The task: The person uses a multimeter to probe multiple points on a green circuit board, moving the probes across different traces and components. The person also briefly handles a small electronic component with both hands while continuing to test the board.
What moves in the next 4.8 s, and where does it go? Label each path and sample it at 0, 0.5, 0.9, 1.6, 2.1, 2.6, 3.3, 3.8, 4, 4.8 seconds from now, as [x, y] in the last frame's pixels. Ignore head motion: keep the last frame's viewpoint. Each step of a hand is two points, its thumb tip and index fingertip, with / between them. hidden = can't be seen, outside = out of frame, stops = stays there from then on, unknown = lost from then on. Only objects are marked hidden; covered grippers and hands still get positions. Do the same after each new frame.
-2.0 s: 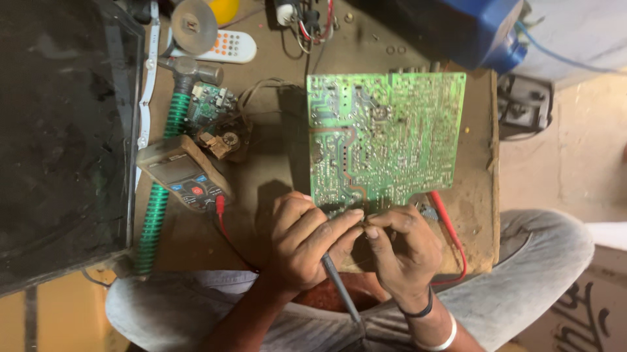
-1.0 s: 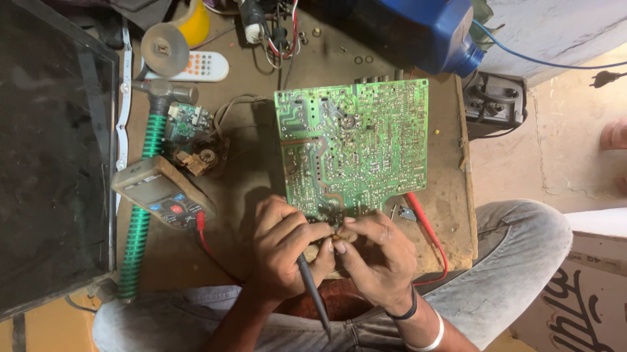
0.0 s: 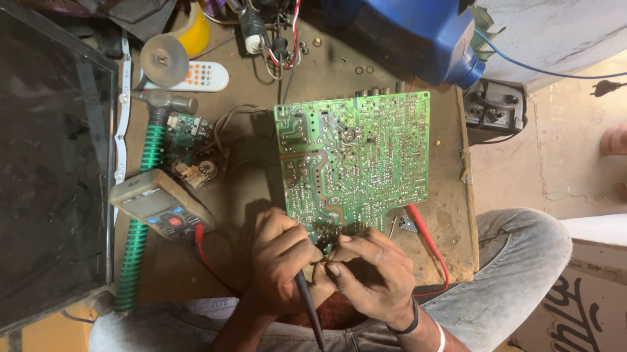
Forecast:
black multimeter probe: [310, 306] [308, 307] [308, 306] [316, 301] [311, 304] [313, 300] [307, 304] [313, 300] [319, 300] [322, 294]
small orange electronic component: [326, 260] [324, 256] [323, 252] [332, 245] [332, 245] [335, 244] [330, 249] [368, 244] [384, 242] [454, 234]
left hand: [324, 271]/[311, 262] [332, 264]/[311, 260] [324, 262]/[313, 256] [330, 248]/[319, 242] [331, 250]/[323, 244] [331, 248]/[323, 241] [329, 256]/[322, 246] [337, 249]/[328, 240] [338, 244]/[328, 240] [337, 240]/[326, 238]
right hand: [331, 260]/[342, 236] [329, 254]/[340, 233] [329, 252]/[343, 225] [341, 248]/[364, 224] [340, 246]/[357, 224] [342, 246]/[362, 243] [334, 250]/[346, 240] [379, 240]/[387, 229] [470, 226]/[474, 227] [468, 235]/[453, 229]

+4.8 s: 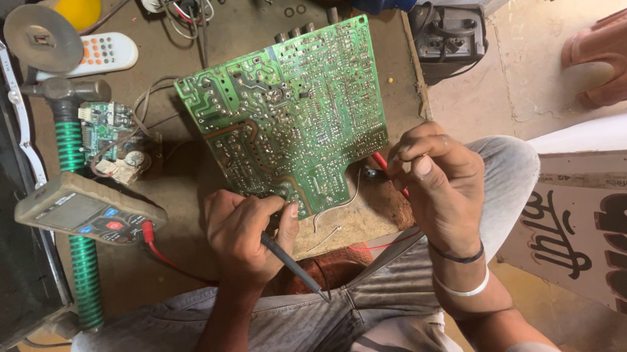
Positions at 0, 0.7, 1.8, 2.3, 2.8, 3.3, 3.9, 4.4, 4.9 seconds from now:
large green circuit board: [292, 115] [287, 112] [284, 110] [278, 114] [279, 115] [283, 112] [278, 110] stops
black multimeter probe: [290, 262] [293, 259] [288, 266] [289, 263] [288, 261] [284, 271] stops
small orange electronic component: [408, 166] [313, 200] [298, 198] [293, 196] [291, 199] [289, 212] [304, 197] [298, 202] [294, 205]
left hand: [295, 204]/[282, 204] [303, 207]/[287, 190] [289, 202]/[282, 186] [288, 201]/[280, 188] [286, 201]/[278, 191] [282, 212]/[271, 208] [293, 216]/[279, 212] [292, 213]/[279, 210] [290, 210]/[276, 206]
right hand: [421, 164]/[406, 162] [328, 201]/[324, 189] [311, 198]/[308, 188] [307, 197]/[302, 188] [303, 199]/[299, 187] [298, 211]/[288, 192] [301, 201]/[299, 195] [306, 198]/[306, 192] [300, 203]/[301, 196]

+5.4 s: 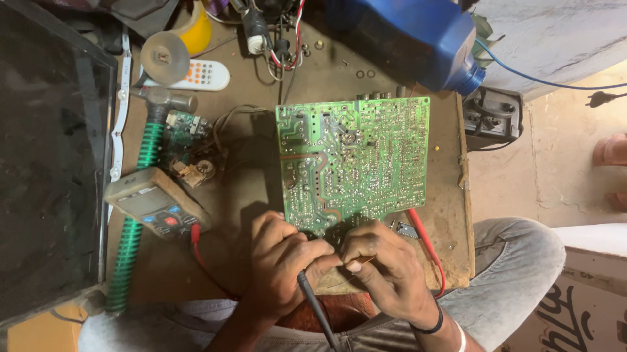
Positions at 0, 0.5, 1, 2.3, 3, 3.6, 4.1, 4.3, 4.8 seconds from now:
large green circuit board: [353, 164] [352, 168] [350, 173] [349, 174] [343, 182] [354, 162] stops
black multimeter probe: [317, 309] [314, 317] [316, 319] [327, 306] [323, 316] [329, 303] [326, 303] [327, 305] [327, 309]
small orange electronic component: [357, 261] [350, 256] [385, 236] [399, 240] outside [343, 249] stops
left hand: [345, 262]/[326, 248] [344, 262]/[327, 246] [337, 255]/[330, 246] [335, 248]/[330, 243] [348, 262]/[328, 241] [336, 260]/[318, 248] stops
right hand: [350, 260]/[350, 255] [353, 258]/[356, 252] [372, 245]/[387, 223] [387, 244]/[411, 229] [395, 264]/[436, 236] [337, 247]/[365, 207] [336, 247]/[360, 206] [334, 246]/[355, 207] [332, 242]/[339, 237]

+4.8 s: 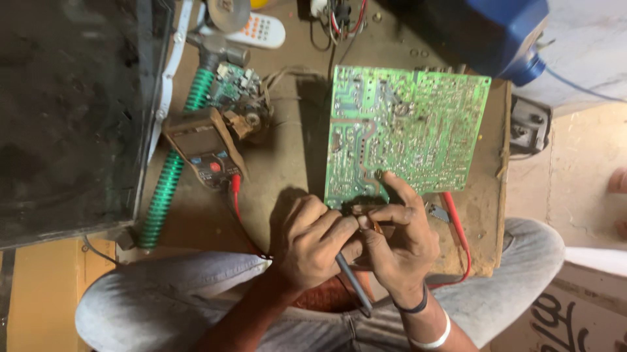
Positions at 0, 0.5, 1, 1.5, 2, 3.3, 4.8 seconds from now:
large green circuit board: [404, 136] [403, 135] [399, 135] [404, 135] [403, 139] [398, 144] [403, 163]
black multimeter probe: [354, 282] [358, 280] [361, 272] [359, 274] [359, 277] [357, 280] [356, 295]
small orange electronic component: [375, 226] [376, 228] [373, 227] [378, 224] [382, 221] [430, 231] hidden
left hand: [364, 235]/[352, 221] [365, 235]/[353, 222] [364, 233]/[346, 227] [373, 237]/[352, 224] [376, 240]/[352, 225] [366, 230]/[357, 223] [367, 237]/[360, 234]
right hand: [364, 218]/[374, 213] [364, 216]/[373, 213] [360, 216]/[370, 212] [373, 215]/[394, 208] [377, 224]/[392, 229] [429, 254]/[430, 243] [496, 203]/[495, 191]

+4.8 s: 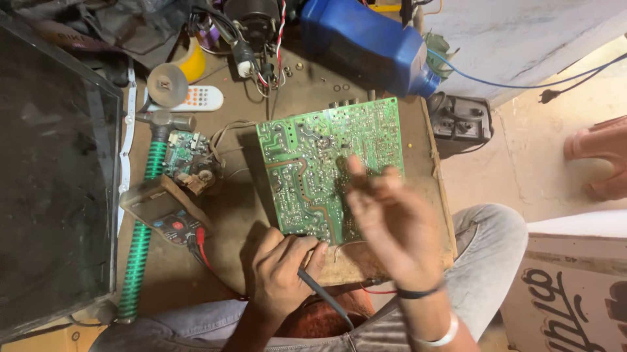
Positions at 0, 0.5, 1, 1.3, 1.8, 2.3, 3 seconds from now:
large green circuit board: [335, 171] [339, 168] [338, 170] [334, 170] [333, 169] [333, 169] [325, 182]
black multimeter probe: [323, 295] [324, 293] [325, 294] [322, 293] [324, 293] [322, 291] [289, 301]
left hand: [323, 242]/[315, 241] [324, 244]/[315, 242] [322, 243]/[313, 242] [321, 240]/[311, 240] [322, 241]/[313, 240] [322, 242]/[312, 241] [319, 261]/[302, 186]
right hand: [404, 183]/[402, 174] [386, 216]/[389, 209] [387, 228]/[389, 223] [461, 264]/[462, 266] [363, 307]/[370, 300] [388, 206]/[389, 198] [395, 186]/[397, 176]

